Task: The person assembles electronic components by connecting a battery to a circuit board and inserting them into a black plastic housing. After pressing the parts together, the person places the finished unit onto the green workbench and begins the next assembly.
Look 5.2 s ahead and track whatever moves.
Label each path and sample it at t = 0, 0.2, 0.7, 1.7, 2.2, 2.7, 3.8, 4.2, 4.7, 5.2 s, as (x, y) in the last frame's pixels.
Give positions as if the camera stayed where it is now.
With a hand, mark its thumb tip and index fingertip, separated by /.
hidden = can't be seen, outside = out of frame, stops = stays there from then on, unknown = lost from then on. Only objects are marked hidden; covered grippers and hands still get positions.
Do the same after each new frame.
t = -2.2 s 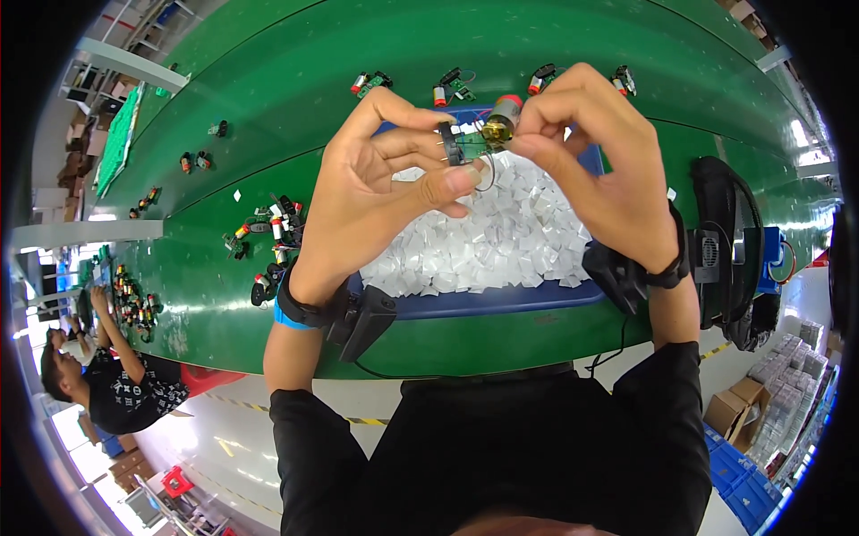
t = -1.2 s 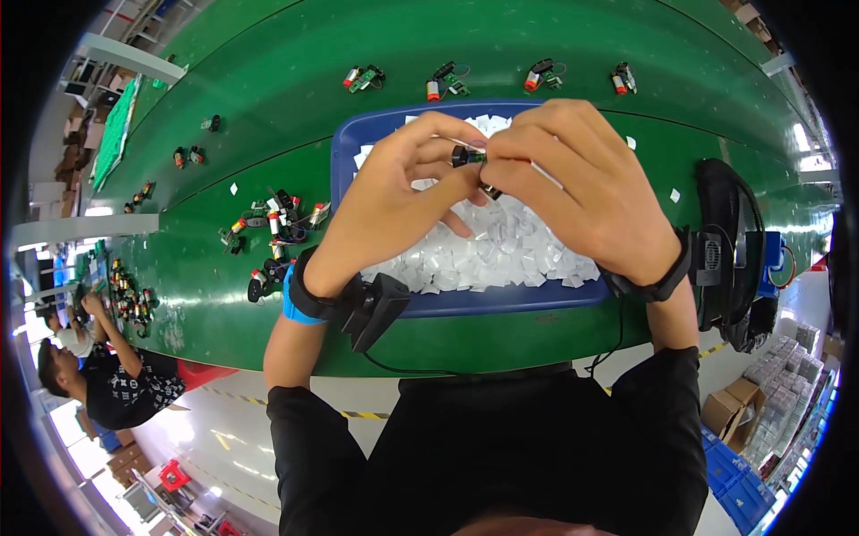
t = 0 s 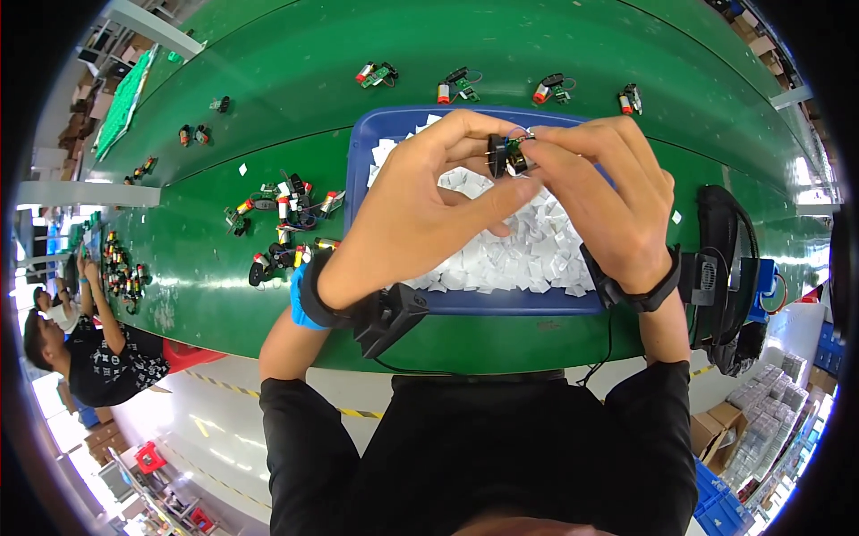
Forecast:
battery and circuit board assembly: (510, 154) (514, 153) (521, 136) (543, 146) (539, 143) (508, 174) (333, 90) stops
battery and circuit board assembly: (377, 75) (377, 75) (377, 75) (377, 75) (377, 75) (377, 75) (514, 103) (570, 109) (548, 126) (545, 140)
left hand: (516, 180)/(522, 137) (523, 178)/(520, 135) (512, 167)/(507, 117) (513, 177)/(504, 120) (512, 162)/(508, 116) (501, 173)/(498, 174) (475, 87)/(472, 68) (517, 119)/(508, 83) (518, 156)/(523, 126) (529, 156)/(524, 139)
right hand: (550, 176)/(544, 149) (556, 169)/(548, 147) (558, 176)/(573, 154) (551, 166)/(539, 134) (540, 171)/(532, 148) (517, 201)/(507, 165) (520, 166)/(520, 143) (556, 136)/(534, 123) (559, 148)/(549, 127) (557, 174)/(563, 157)

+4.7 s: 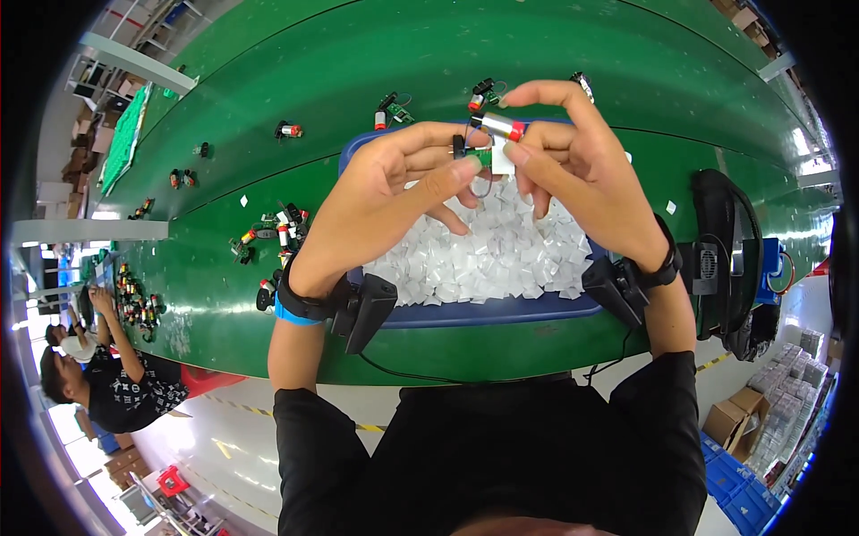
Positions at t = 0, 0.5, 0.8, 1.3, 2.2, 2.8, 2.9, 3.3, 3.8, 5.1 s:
battery and circuit board assembly: (483, 139) (486, 152) (478, 154) (478, 153) (488, 184) (502, 173) (504, 181) (494, 198) (501, 182) (490, 143)
left hand: (473, 170)/(481, 137) (486, 168)/(486, 150) (482, 183)/(475, 160) (465, 155)/(463, 150) (470, 165)/(464, 162) (481, 178)/(478, 180) (480, 172)/(479, 176) (479, 152)/(498, 179) (482, 153)/(491, 170) (490, 173)/(482, 124)
right hand: (516, 155)/(505, 135) (524, 181)/(523, 163) (511, 176)/(514, 166) (507, 165)/(503, 129) (517, 196)/(501, 158) (513, 187)/(513, 155) (516, 186)/(517, 160) (518, 202)/(517, 181) (522, 195)/(520, 175) (544, 183)/(560, 155)

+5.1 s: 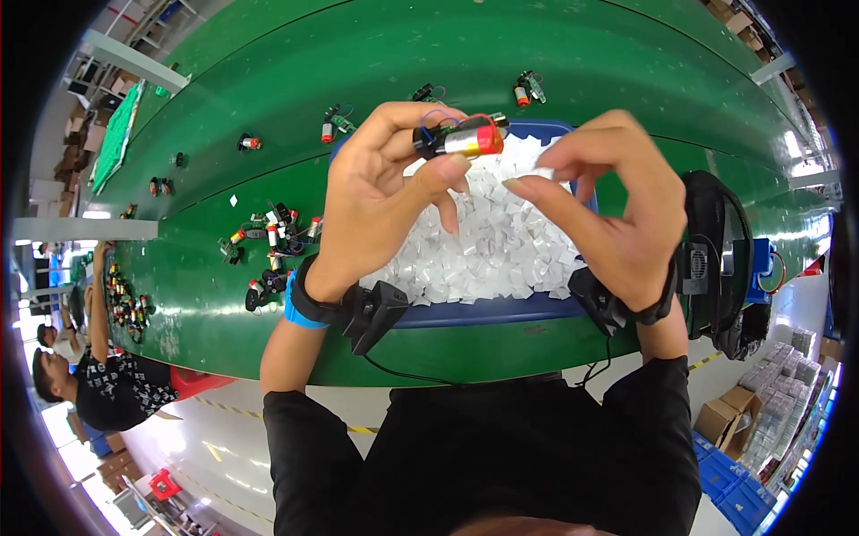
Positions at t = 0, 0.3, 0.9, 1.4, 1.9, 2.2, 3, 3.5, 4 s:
battery and circuit board assembly: (460, 137) (483, 164) (476, 170) (467, 184) hidden hidden (289, 123) stops
battery and circuit board assembly: (337, 123) (337, 123) (337, 123) (337, 123) (337, 123) (339, 113) (494, 132) (470, 136) (489, 162)
left hand: (466, 170)/(460, 120) (468, 193)/(472, 130) (475, 189)/(472, 138) (468, 169)/(479, 169) (301, 106)/(285, 100) (332, 113)/(330, 101) (480, 154)/(481, 141) (458, 145)/(456, 140) (474, 176)/(469, 162)
right hand: (524, 180)/(540, 150) (496, 198)/(505, 169) (492, 196)/(483, 171) (488, 197)/(478, 161) (480, 198)/(471, 156) (486, 193)/(483, 162) (521, 167)/(517, 144) (505, 160)/(506, 150) (495, 176)/(497, 153)

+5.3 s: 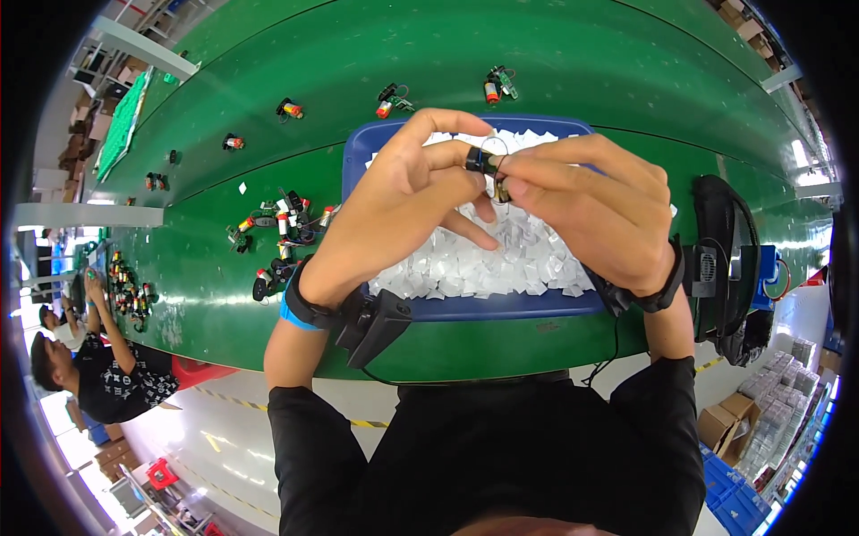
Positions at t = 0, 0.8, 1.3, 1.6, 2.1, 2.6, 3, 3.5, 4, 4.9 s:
battery and circuit board assembly: (491, 169) (503, 146) (514, 149) (506, 156) (325, 104) (327, 105) stops
battery and circuit board assembly: (393, 99) (393, 99) (393, 99) (393, 99) (393, 99) (425, 107) (535, 147) (505, 149) (486, 148) (507, 169)
left hand: (481, 165)/(503, 142) (501, 178)/(505, 131) (499, 176)/(498, 124) (496, 172)/(495, 128) (320, 85)/(310, 76) (412, 96)/(404, 87) (499, 142)/(489, 123) (472, 141)/(480, 148) (482, 174)/(478, 158) (484, 173)/(475, 159)
right hand: (530, 192)/(522, 182) (550, 163)/(565, 142) (527, 172)/(523, 154) (521, 173)/(516, 158) (517, 179)/(522, 165) (551, 139)/(545, 132) (532, 155)/(538, 144) (541, 167)/(539, 160) (514, 171)/(517, 162) (516, 175)/(502, 152)

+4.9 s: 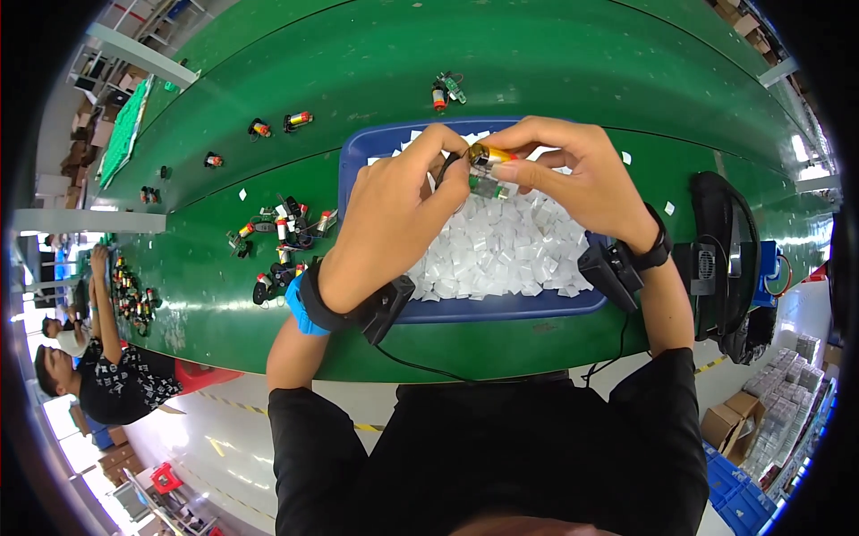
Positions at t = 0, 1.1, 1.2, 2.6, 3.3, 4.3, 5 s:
battery and circuit board assembly: (483, 167) (465, 169) (463, 171) (460, 133) (483, 167) (465, 175) (372, 127)
battery and circuit board assembly: (447, 91) (447, 91) (447, 91) (447, 91) (447, 91) (447, 91) (394, 98)
left hand: (468, 174)/(459, 160) (468, 192)/(477, 148) (467, 187)/(478, 147) (474, 162)/(477, 128) (472, 189)/(471, 134) (467, 173)/(481, 174) (387, 90)/(369, 76)
right hand: (500, 175)/(486, 151) (508, 212)/(513, 175) (507, 209)/(508, 176) (516, 166)/(526, 137) (497, 190)/(510, 180) (495, 190)/(489, 146) (563, 163)/(568, 169)

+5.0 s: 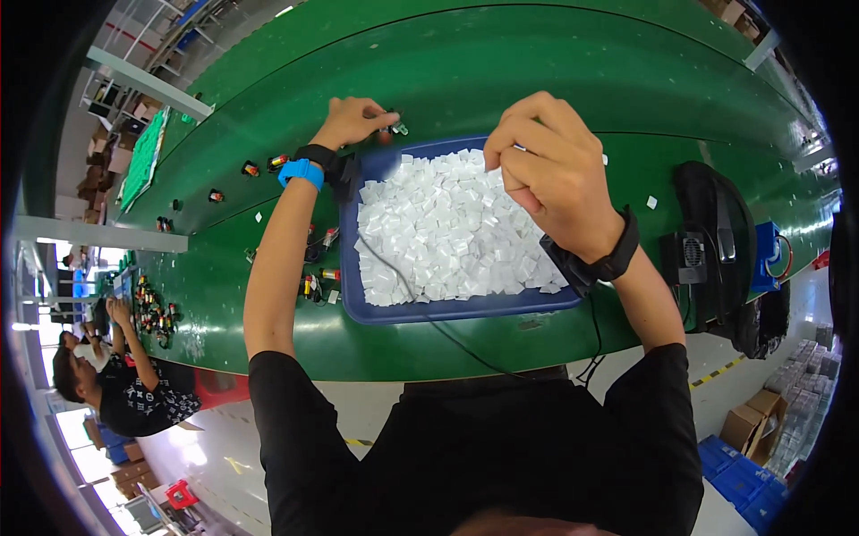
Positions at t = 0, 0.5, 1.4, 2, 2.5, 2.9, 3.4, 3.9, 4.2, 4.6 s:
battery and circuit board assembly: (339, 157) (308, 148) stops
battery and circuit board assembly: (391, 126) (435, 163) (436, 193) (439, 150) (442, 164) (435, 159) (449, 178) (435, 184) (428, 177) (427, 174)
left hand: (384, 119)/(367, 108) (425, 155)/(426, 146) (432, 178)/(443, 179) (423, 152)/(425, 141) (450, 184)/(451, 170) (441, 177)/(437, 164) (442, 193)/(437, 178) (426, 166)/(439, 165) (437, 172)/(447, 166) (439, 187)/(453, 162)
right hand: (518, 166)/(518, 171) (467, 159)/(464, 158) (462, 193)/(459, 194) (479, 175)/(469, 156) (476, 176)/(479, 156) (483, 172)/(481, 154) (471, 183)/(465, 161) (469, 194)/(466, 173) (466, 188)/(463, 172) (471, 185)/(462, 172)

